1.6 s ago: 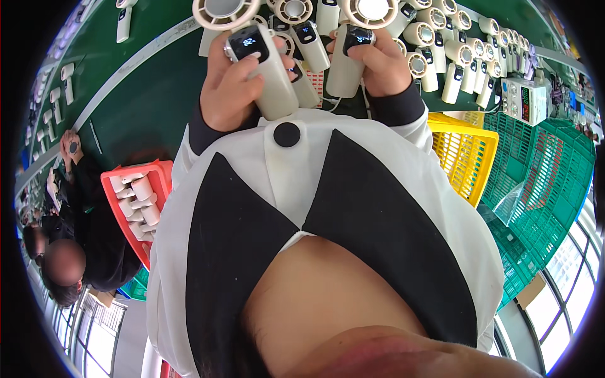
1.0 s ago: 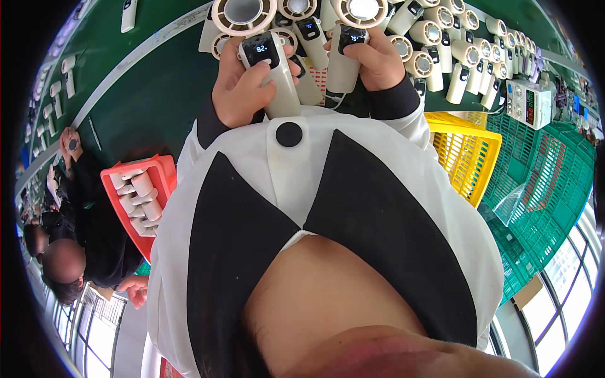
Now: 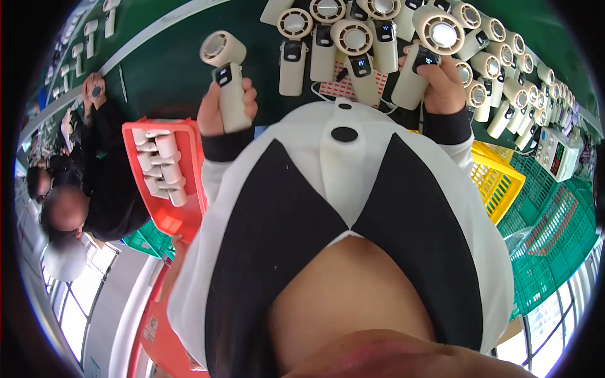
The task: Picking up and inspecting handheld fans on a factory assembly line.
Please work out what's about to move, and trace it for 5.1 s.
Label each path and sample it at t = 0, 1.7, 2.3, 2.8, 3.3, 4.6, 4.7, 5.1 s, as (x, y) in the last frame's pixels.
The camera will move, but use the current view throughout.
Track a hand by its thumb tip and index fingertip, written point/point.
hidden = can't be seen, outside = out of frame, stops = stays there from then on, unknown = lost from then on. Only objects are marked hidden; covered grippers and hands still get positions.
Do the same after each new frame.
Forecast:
cream handheld fan: (228, 80) hidden hidden (106, 213) (106, 213) hidden hidden hidden
cream handheld fan: (275, 11) (246, 62) (248, 65) (248, 65) (247, 63) (255, 62) (257, 61) (262, 57)
left hand: (216, 84)/(243, 75) (253, 99)/(258, 29) (257, 103)/(262, 28) (260, 102)/(259, 27) (260, 97)/(265, 27) (266, 96)/(273, 22) (269, 95)/(276, 22) (273, 88)/(284, 19)

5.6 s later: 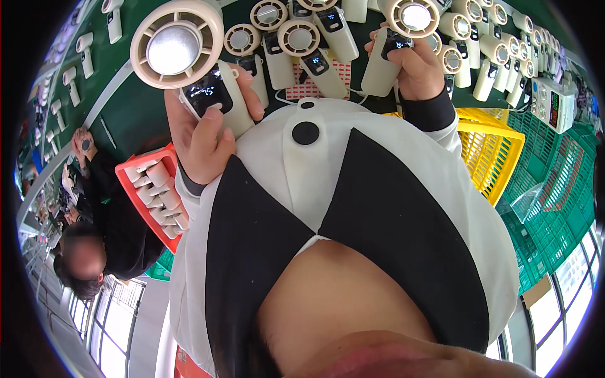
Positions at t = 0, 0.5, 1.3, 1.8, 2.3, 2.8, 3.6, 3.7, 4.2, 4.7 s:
cream handheld fan: (205, 87) (209, 79) (291, 52) (309, 35) (311, 17) (297, 18) (352, 63) (367, 70) (411, 89) (361, 61)
cream handheld fan: (393, 45) (386, 43) (384, 50) (365, 27) (380, 18) (399, 10) (456, 81) (460, 91) (469, 120) (436, 99)
cream handheld fan: hidden hidden hidden hidden hidden outside (436, 34) (441, 46) (463, 79) (426, 68)
left hand: (218, 116)/(208, 52) (223, 109)/(222, 50) (301, 67)/(301, 40) (321, 45)/(317, 16) (336, 34)/(314, 7) (326, 35)/(308, 12) (357, 86)/(353, 45) (366, 93)/(362, 53) (408, 111)/(411, 78) (370, 77)/(366, 54)
right hand: (395, 57)/(381, 24) (389, 53)/(373, 24) (381, 50)/(377, 31) (358, 20)/(355, 13) (344, 14)/(338, 10) outside (479, 71)/(456, 65) (481, 82)/(458, 76) (488, 111)/(465, 108) (452, 91)/(431, 85)

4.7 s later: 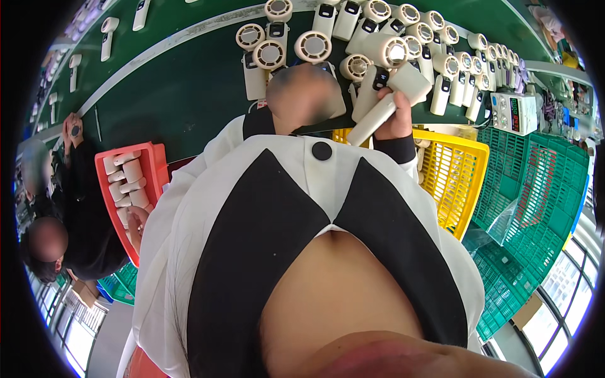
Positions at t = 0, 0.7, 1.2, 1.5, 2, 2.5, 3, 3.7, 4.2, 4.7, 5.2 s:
cream handheld fan: (389, 104) (356, 93) (352, 86) (350, 81) (350, 78) (362, 82) (381, 92) (399, 100) (412, 91) (400, 80) (407, 92)
cream handheld fan: (378, 77) (339, 70) (335, 66) (336, 59) (333, 57) (346, 60) (369, 65) (393, 70) (400, 67) (385, 56) (398, 64)
cream handheld fan: (252, 62) (252, 62) (252, 62) (220, 71) (153, 105) (153, 105) (153, 105) (153, 105) (153, 105) (153, 105) hidden
cream handheld fan: (277, 26) (277, 26) (293, 18) (231, 21) (152, 60) (154, 54) (154, 54) hidden hidden hidden hidden
pair of cream handheld fans: (337, 16) (337, 16) (337, 16) (337, 16) (337, 16) (337, 16) (334, 21) outside outside (173, 52) (134, 95)
left hand: (329, 86)/(328, 71) (256, 33)/(259, 22) (293, 25)/(281, 15) (233, 43)/(219, 31) (157, 74)/(144, 71) (271, 80)/(278, 50) (302, 10)/outside (366, 15)/(351, 4) outside (198, 51)/(187, 59) (147, 84)/(137, 98)
right hand: (402, 94)/(383, 93) (362, 83)/(347, 87) (355, 79)/(342, 79) (356, 71)/(344, 71) (354, 66)/(340, 72) (370, 71)/(354, 77) (389, 81)/(376, 78) (415, 89)/(400, 89) (419, 83)/(404, 85) (410, 69)/(393, 73) (418, 83)/(404, 81)

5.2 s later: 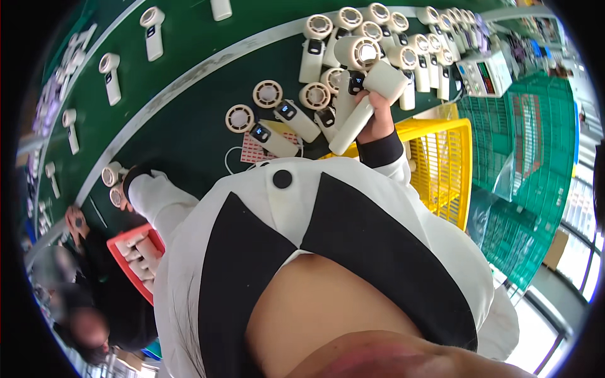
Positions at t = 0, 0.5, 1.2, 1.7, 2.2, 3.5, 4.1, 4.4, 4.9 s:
cream handheld fan: (369, 107) (402, 120) (402, 128) (403, 122) (402, 120) (402, 130) (407, 127) stops
cream handheld fan: (352, 81) (399, 93) (398, 103) (396, 102) (395, 100) (400, 104) (402, 101) (400, 99) (399, 97)
cream handheld fan: (314, 47) (315, 45) (312, 23) (145, 146) (122, 183) hidden (123, 163) stops
cream handheld fan: (338, 40) (338, 40) (339, 24) (155, 119) (127, 151) hidden (127, 155) stops
cream handheld fan: hidden (325, 115) (325, 115) (325, 115) (325, 115) (329, 107) (210, 130) (159, 148) (124, 146)
cream handheld fan: hidden (344, 102) (344, 102) (344, 102) (344, 102) (353, 108) (162, 105) (163, 125) (151, 147)
left hand: (129, 169)/(126, 184) (305, 39)/(297, 30) (326, 39)/(299, 25) (169, 125)/(150, 132) (156, 118)/(142, 117) (320, 123)/(333, 117) (170, 128)/(169, 109) (161, 155)/(165, 139) (146, 176)/(151, 166)
right hand: (378, 95)/(363, 96) (415, 112)/(401, 109) (413, 118)/(398, 117) (411, 111)/(397, 113) (408, 110)/(396, 107) (417, 123)/(401, 117) (420, 116)/(407, 113) stops

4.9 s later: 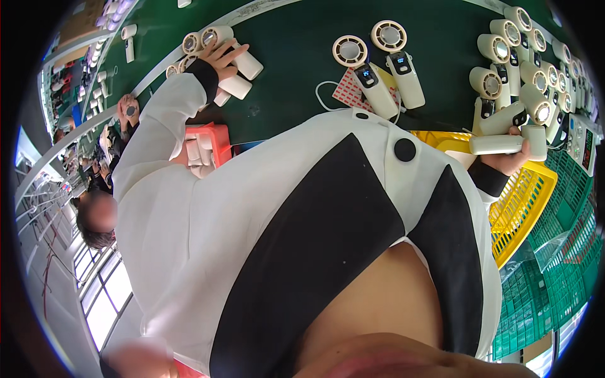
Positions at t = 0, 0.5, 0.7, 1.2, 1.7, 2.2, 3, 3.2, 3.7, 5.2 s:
cream handheld fan: (510, 144) (510, 143) (508, 142) (507, 145) (518, 182) (516, 200) (527, 187) (530, 157) (528, 106) (403, 44)
cream handheld fan: (515, 114) (515, 114) (514, 114) (515, 117) (535, 164) (537, 182) (544, 160) (539, 120) (514, 61) (354, 8)
cream handheld fan: (199, 45) (194, 68) stops
cream handheld fan: (232, 52) (268, 58) (272, 30) (238, 48) hidden hidden (206, 61) stops
pair of cream handheld fans: (486, 96) (486, 96) (486, 96) (486, 96) (492, 97) (486, 80) (406, 8) outside (311, 4) (247, 48)
left hand: (217, 80)/(226, 71) (264, 60)/(274, 53) (272, 41)/(280, 34) (237, 46)/(241, 41) (463, 101)/(485, 99) (464, 92)/(481, 82) (409, 34)/(417, 10) (310, 12)/outside (322, 12)/(326, 7) (357, 55)/(355, 27)
right hand: (526, 141)/(514, 131) (524, 139)/(512, 127) (524, 138)/(513, 127) (524, 145)/(510, 132) (530, 190)/(522, 176) (528, 210)/(521, 196) (546, 191)/(541, 175) (549, 158)/(539, 144) (545, 95)/(526, 89) (400, 41)/(380, 45)

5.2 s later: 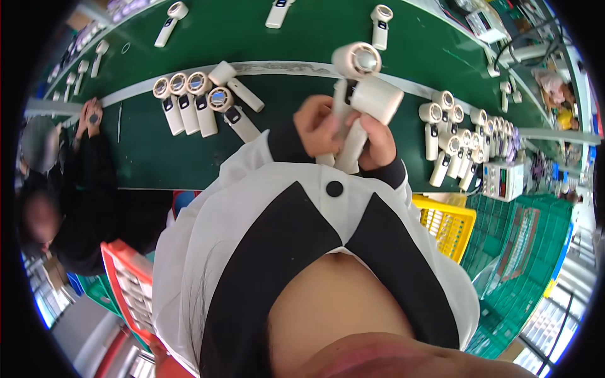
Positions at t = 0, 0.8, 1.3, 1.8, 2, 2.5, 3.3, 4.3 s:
cream handheld fan: (366, 121) (349, 123) (348, 115) (352, 112) (355, 109) (397, 121) (396, 120) hidden
cream handheld fan: (344, 93) (290, 99) (309, 105) (310, 106) (313, 106) (373, 112) (378, 114) hidden
cream handheld fan: (168, 104) (168, 104) (168, 104) (168, 104) (168, 104) (168, 104) (168, 104) (149, 121)
cream handheld fan: (185, 102) (185, 102) (185, 102) (185, 102) (185, 102) (185, 102) hidden (171, 102)
left hand: (334, 125)/(337, 105) (290, 117)/(299, 88) (300, 131)/(315, 97) (300, 132)/(316, 94) (305, 131)/(319, 96) (367, 125)/(374, 110) (272, 73)/(284, 66) (157, 138)/(148, 139)
right hand: (366, 118)/(351, 120) (353, 116)/(341, 112) (348, 121)/(344, 101) (350, 125)/(343, 101) (354, 123)/(348, 98) (403, 118)/(397, 112) (401, 133)/(404, 131) (184, 122)/(178, 114)

